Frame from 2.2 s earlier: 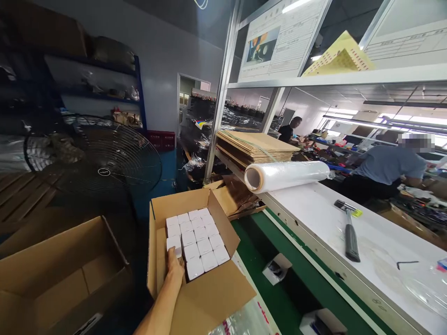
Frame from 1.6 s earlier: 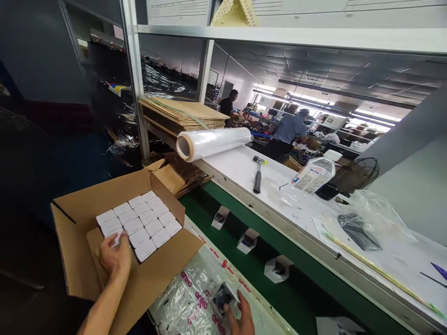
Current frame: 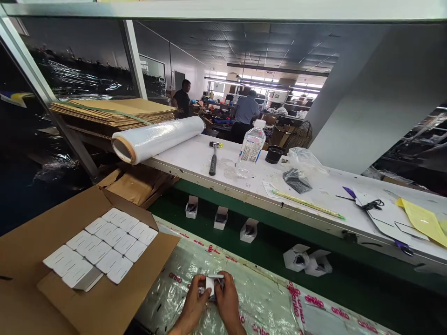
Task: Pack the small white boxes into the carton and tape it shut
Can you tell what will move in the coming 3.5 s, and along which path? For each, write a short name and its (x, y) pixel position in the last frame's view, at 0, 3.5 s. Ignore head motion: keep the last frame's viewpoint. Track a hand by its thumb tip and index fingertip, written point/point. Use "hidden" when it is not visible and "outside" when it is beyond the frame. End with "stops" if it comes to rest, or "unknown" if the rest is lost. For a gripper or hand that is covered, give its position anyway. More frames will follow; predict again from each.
small white box: (212, 286) (89, 285)
small white box: (191, 207) (202, 261)
left hand: (210, 288)/(207, 279) (203, 294)/(193, 264)
right hand: (218, 282)/(218, 274) (218, 270)/(214, 256)

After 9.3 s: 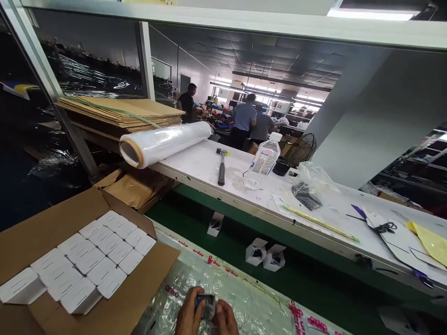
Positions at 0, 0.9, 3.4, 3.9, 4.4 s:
small white box: (205, 306) (204, 303) hidden (21, 304) (21, 304)
small white box: (216, 224) (216, 224) (216, 224) (207, 227) (212, 306)
right hand: (218, 303)/(214, 301) (207, 301)/(209, 293) unknown

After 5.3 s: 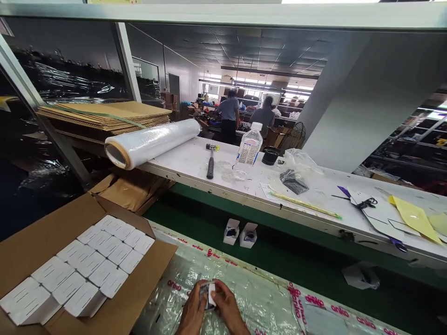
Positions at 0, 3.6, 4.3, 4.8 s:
small white box: (209, 295) (40, 319) stops
small white box: (231, 233) (213, 232) (205, 298) (205, 302)
right hand: (213, 292)/(212, 281) (223, 230)/(223, 236) (217, 289)/(215, 304) (213, 294)/(211, 286)

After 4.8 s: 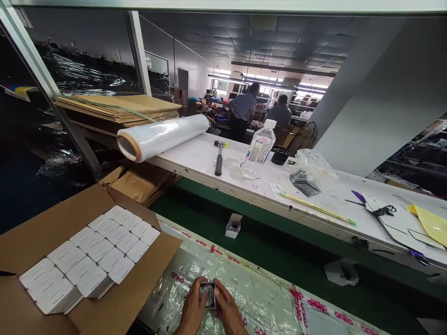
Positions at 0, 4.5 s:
small white box: (207, 295) (67, 309)
small white box: (233, 226) (214, 298)
left hand: (206, 287)/(207, 281) (215, 290)/(215, 287)
right hand: (215, 288)/(212, 280) (227, 300)/(219, 299)

